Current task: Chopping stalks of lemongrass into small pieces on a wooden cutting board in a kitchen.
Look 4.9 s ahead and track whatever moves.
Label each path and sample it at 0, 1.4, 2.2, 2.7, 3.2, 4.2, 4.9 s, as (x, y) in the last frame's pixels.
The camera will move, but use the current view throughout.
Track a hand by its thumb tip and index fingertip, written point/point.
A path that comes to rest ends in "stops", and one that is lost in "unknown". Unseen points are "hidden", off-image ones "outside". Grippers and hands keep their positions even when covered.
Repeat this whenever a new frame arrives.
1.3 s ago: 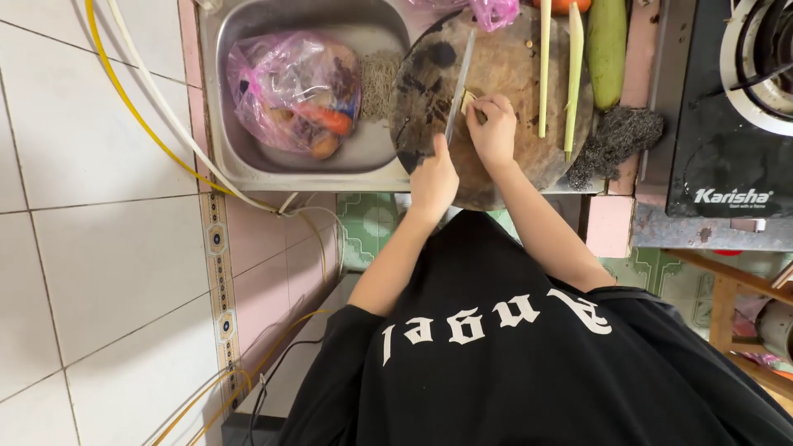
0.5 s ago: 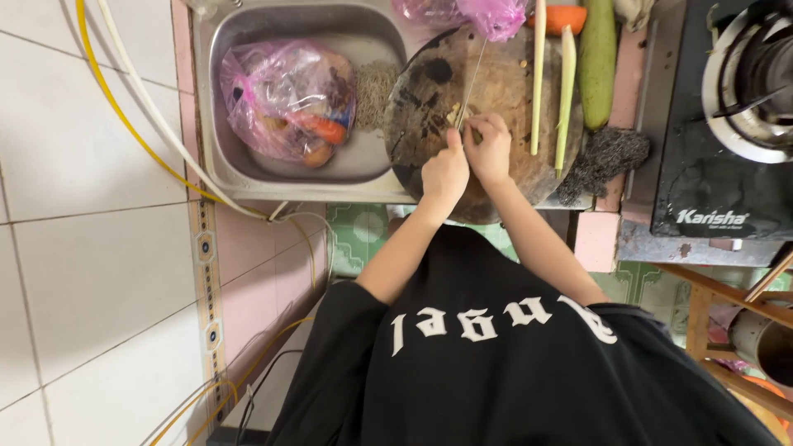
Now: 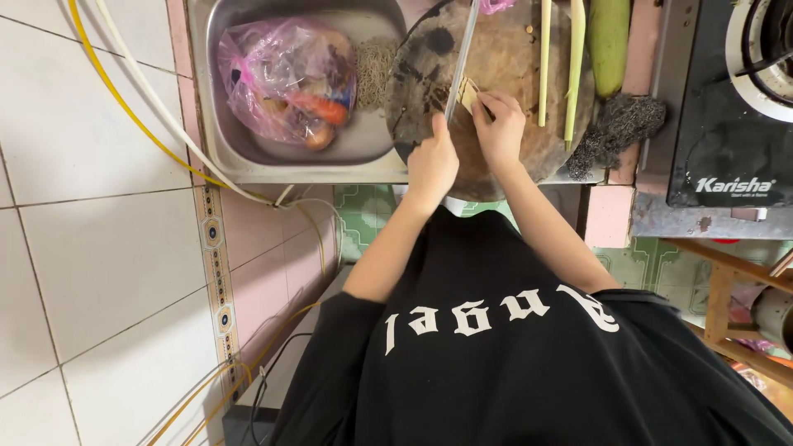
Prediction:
steel kitchen knife: (461, 59) (471, 97) (468, 65) (473, 107) (476, 76) (473, 85) (405, 71)
pair of trimmed lemongrass stalks: (487, 114) (496, 121) (491, 107) (491, 107) (504, 111) (504, 133) (482, 111)
left hand: (445, 141)/(441, 121) (452, 173)/(447, 152) (454, 136)/(443, 126) (456, 174)/(450, 162) (459, 155)/(450, 131) (452, 161)/(445, 136) (376, 136)/(375, 117)
right hand: (474, 103)/(480, 92) (478, 105)/(481, 98) (479, 106)/(480, 100) (478, 107)/(482, 103) (485, 109)/(488, 107) (487, 118)/(489, 114) (492, 107)/(501, 93)

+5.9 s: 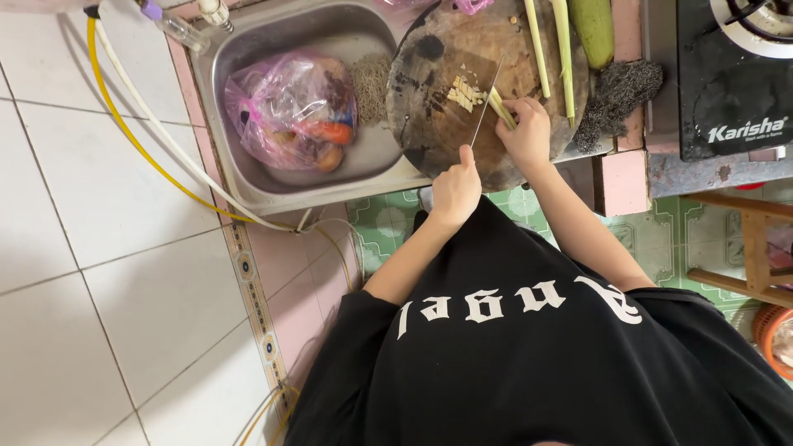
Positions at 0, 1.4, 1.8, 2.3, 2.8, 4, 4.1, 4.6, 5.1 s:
steel kitchen knife: (486, 105) (420, 107) (404, 108) (406, 111) (402, 110) (395, 111) stops
pair of trimmed lemongrass stalks: (511, 121) (475, 102) stops
left hand: (469, 172)/(464, 155) (405, 162)/(398, 153) (387, 162)/(383, 155) (388, 165)/(383, 153) (386, 165)/(382, 152) (381, 167)/(377, 156) stops
right hand: (500, 122)/(505, 106) (454, 104)/(457, 88) (467, 92)/(469, 82) (465, 100)/(465, 90) (465, 92)/(467, 82) (466, 95)/(457, 86) (438, 107)/(434, 98) (462, 95)/(454, 87) (467, 93)/(467, 84)

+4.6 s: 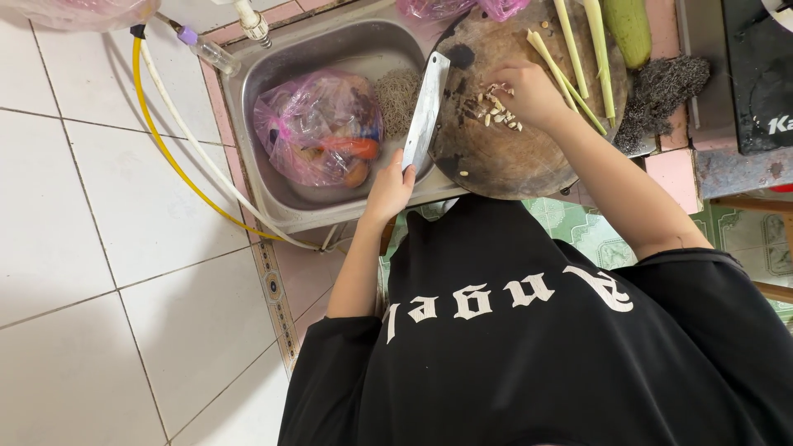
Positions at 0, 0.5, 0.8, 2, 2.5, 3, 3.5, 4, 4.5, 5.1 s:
steel kitchen knife: (425, 111) (427, 112) (429, 112) (446, 116) (499, 141) (517, 136) (492, 117) (507, 132) (520, 148) (531, 154)
pair of trimmed lemongrass stalks: (565, 82) (565, 82) (565, 82) (557, 76) (561, 71) (593, 61) (598, 129) (640, 161) (673, 202) (666, 197)
left hand: (412, 167)/(407, 158) (414, 166)/(407, 157) (415, 166)/(409, 158) (428, 176)/(421, 165) (457, 190)/(456, 181) (483, 179)/(479, 172) (467, 168)/(463, 161) (492, 187)/(484, 177) (503, 199)/(496, 191) (516, 212)/(509, 202)
right hand: (495, 94)/(487, 87) (499, 93)/(499, 84) (492, 93)/(504, 89) (535, 76)/(536, 59) (545, 73)/(549, 56) (578, 62)/(581, 41) (558, 124)/(566, 102) (548, 131)/(554, 109) (557, 139)/(560, 124) (561, 138)/(561, 123)

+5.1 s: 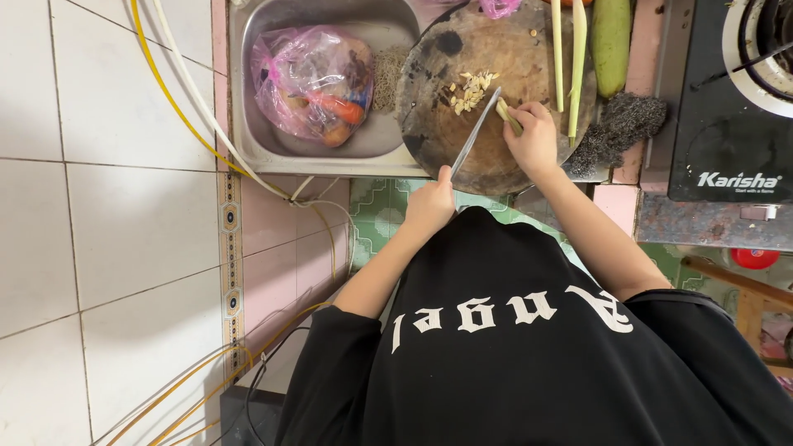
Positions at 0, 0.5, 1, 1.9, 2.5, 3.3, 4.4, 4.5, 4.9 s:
steel kitchen knife: (475, 133) (478, 132) (487, 127) (490, 104) (484, 110) (499, 119) (508, 105) (515, 88) (507, 88)
pair of trimmed lemongrass stalks: (520, 134) (526, 146) (527, 145) (524, 141) (523, 152) (529, 158) stops
left hand: (449, 187)/(445, 177) (454, 184)/(453, 166) (457, 188)/(455, 169) (463, 159)/(462, 145) (454, 177)/(454, 160) (478, 164)/(474, 161) (479, 160)/(476, 154) (487, 148)/(482, 144) (475, 152)/(472, 139)
right hand: (505, 124)/(507, 109) (494, 116)/(501, 115) (498, 115)/(503, 112) (495, 109)/(498, 107) (496, 120)/(498, 119) (501, 125)/(508, 124) (495, 128)/(502, 125) (494, 131)/(502, 129) (496, 124)/(500, 123)

